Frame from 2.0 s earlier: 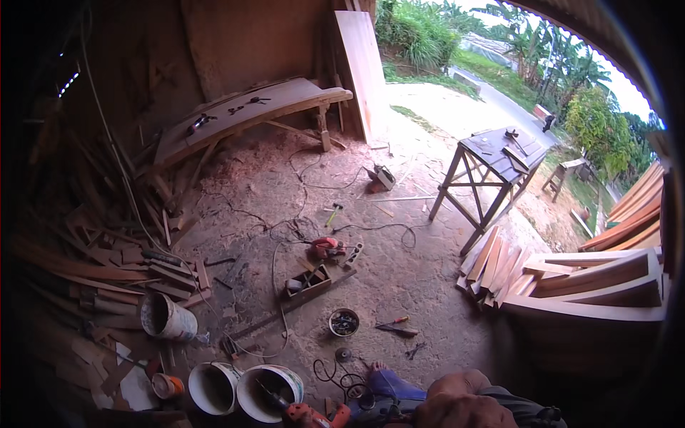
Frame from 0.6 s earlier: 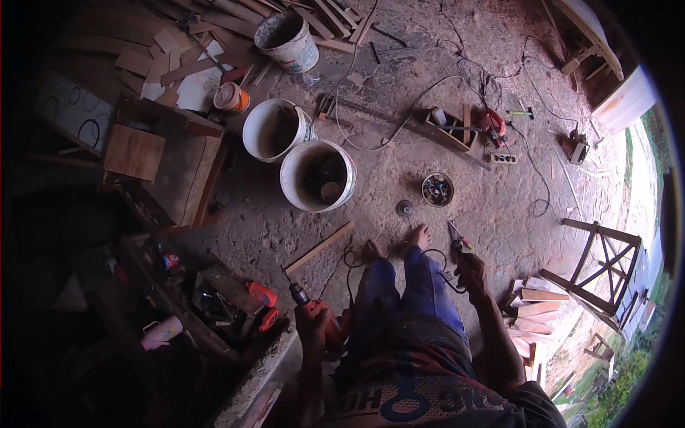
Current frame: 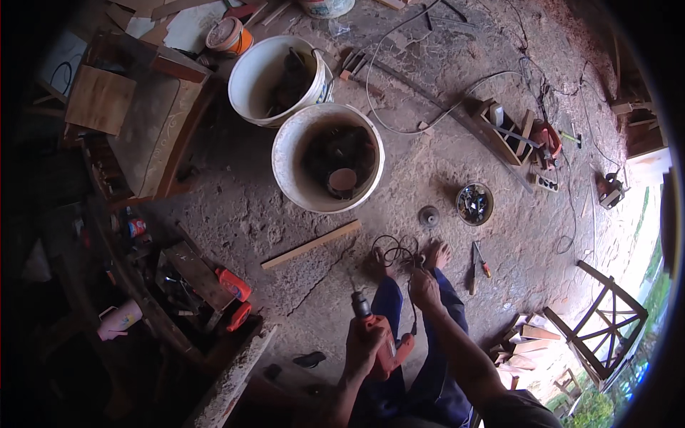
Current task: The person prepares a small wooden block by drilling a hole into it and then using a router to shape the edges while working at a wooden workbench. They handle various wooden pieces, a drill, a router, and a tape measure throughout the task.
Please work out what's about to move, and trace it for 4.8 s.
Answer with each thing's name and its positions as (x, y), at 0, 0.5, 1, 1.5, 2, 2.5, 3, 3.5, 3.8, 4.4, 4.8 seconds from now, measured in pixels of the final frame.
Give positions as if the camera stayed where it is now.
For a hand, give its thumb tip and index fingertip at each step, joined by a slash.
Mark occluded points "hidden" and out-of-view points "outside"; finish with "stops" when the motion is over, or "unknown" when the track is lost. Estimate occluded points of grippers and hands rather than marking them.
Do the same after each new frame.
orange corded electric drill: (380, 345) (376, 360) (401, 359) (569, 342) hidden hidden hidden hidden hidden (561, 14) (557, 14)
long thin wooden strip: (311, 244) (311, 243) (377, 249) (658, 257) hidden hidden hidden hidden hidden (571, 23) (572, 24)
left hand: (382, 330)/(377, 321) (355, 350)/(363, 348) (394, 353)/(382, 333) (575, 365)/(578, 274) unknown
right hand: (413, 280)/(409, 271) (359, 224)/(357, 221) (439, 265)/(434, 261) (617, 316)/(618, 307) unknown

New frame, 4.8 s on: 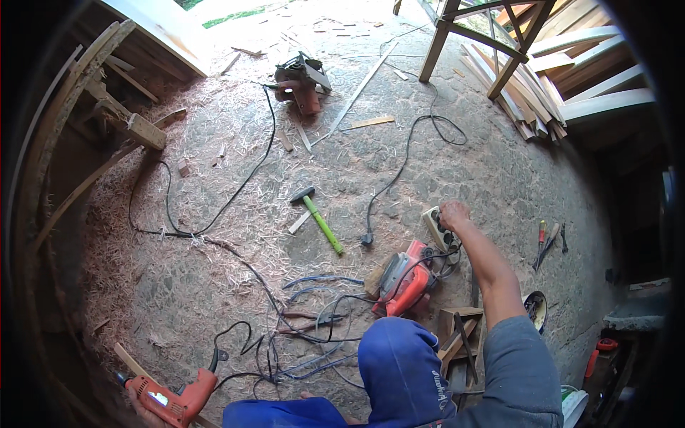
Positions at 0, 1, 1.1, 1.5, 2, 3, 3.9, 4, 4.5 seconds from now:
orange corded electric drill: (163, 402) (148, 421) outside hidden hidden hidden hidden hidden hidden
long thin wooden strip: (139, 370) outside hidden hidden hidden hidden hidden hidden hidden
left hand: (129, 387)/(142, 382) (99, 393)/(111, 383) unknown
right hand: (446, 216)/(445, 212) outside/(169, 408) outside/(141, 418) unknown

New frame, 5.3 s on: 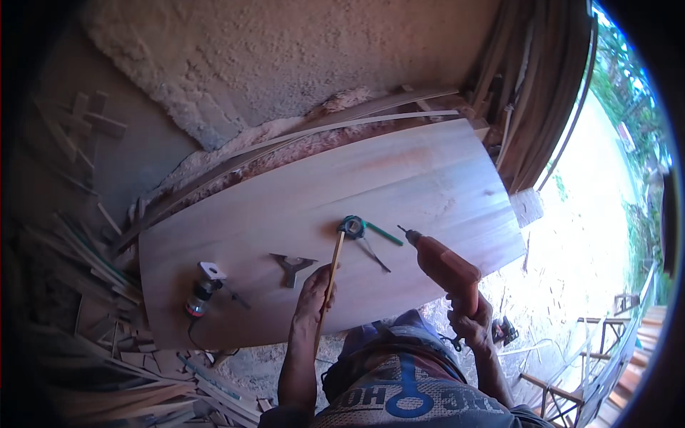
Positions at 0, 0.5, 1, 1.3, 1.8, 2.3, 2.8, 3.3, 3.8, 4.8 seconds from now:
orange corded electric drill: (447, 267) (580, 263) (583, 236) (578, 218) (564, 200) (560, 198) stops
long thin wooden strip: (325, 302) (449, 253) (441, 245) (441, 233) (445, 242) stops
left hand: (327, 273)/(335, 268) (472, 239)/(475, 222) (489, 231)/(489, 216) (492, 226)/(493, 214) stops
right hand: (452, 315)/(453, 297) (580, 284)/(575, 281) (589, 246)/(583, 251) (587, 230)/(580, 230) (574, 208)/(565, 208) (569, 206)/(561, 205) (570, 204)/(561, 205) (573, 193)/(560, 206) (569, 194)/(558, 210) (567, 194)/(557, 206)

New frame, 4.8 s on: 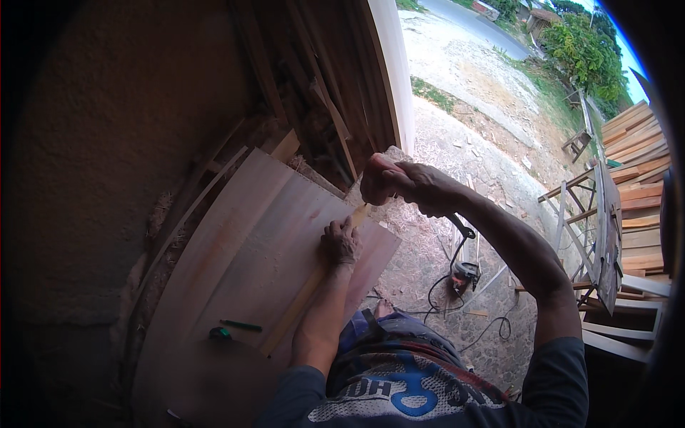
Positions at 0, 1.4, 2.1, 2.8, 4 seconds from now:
orange corded electric drill: (381, 179) (413, 176) (425, 213) (276, 268) (247, 291)
long thin wooden strip: (309, 288) (314, 285) (289, 300) (239, 362) outside
left hand: (354, 232)/(349, 220) (354, 229)/(340, 217) (292, 299)/(286, 298) (242, 372)/(242, 362) outside
right hand: (387, 173)/(391, 187) (443, 194)/(439, 186) (462, 221)/(448, 221) (332, 253)/(308, 256) (286, 268)/(281, 273)

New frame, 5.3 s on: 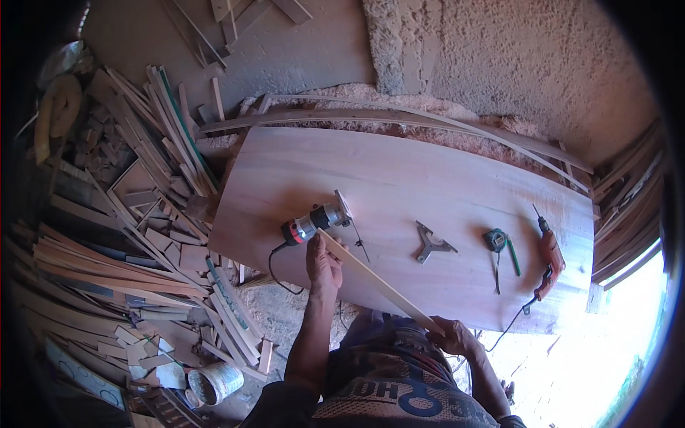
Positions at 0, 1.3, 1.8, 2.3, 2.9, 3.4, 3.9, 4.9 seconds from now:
long thin wooden strip: (380, 285) (390, 289) (391, 297) (389, 295) (387, 294) (388, 292) stops
left hand: (318, 236)/(323, 234) (364, 246)/(367, 246) (359, 246)/(363, 245) stops
right hand: (430, 334)/(426, 321) (385, 294)/(386, 277) (383, 293)/(385, 277) (377, 280)/(377, 266) (377, 279)/(375, 266) (374, 274)/(374, 262) (373, 276)/(375, 264) (376, 278)/(378, 260)

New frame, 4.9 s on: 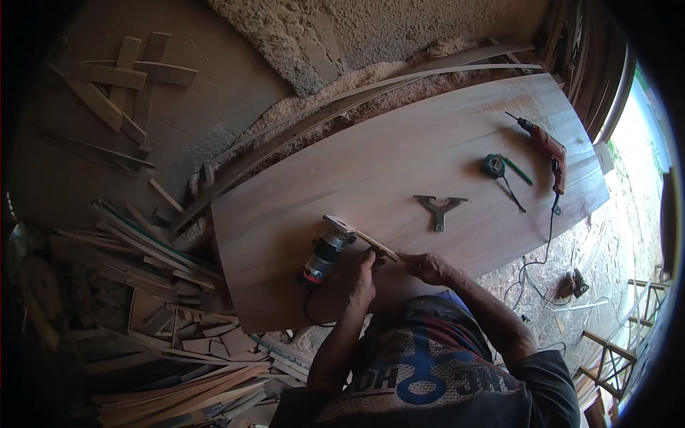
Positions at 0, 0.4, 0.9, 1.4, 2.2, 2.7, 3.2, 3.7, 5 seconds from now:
long thin wooden strip: (423, 273) (417, 272) (418, 268) (423, 272) (440, 263) (437, 251) stops
right hand: (408, 270)/(399, 253) (409, 269)/(401, 251) (416, 264)/(406, 248) (415, 270)/(406, 252) (414, 254)/(407, 238) (390, 247)/(390, 246) (383, 246)/(387, 249) (383, 248)/(383, 252) (376, 245)/(381, 249)

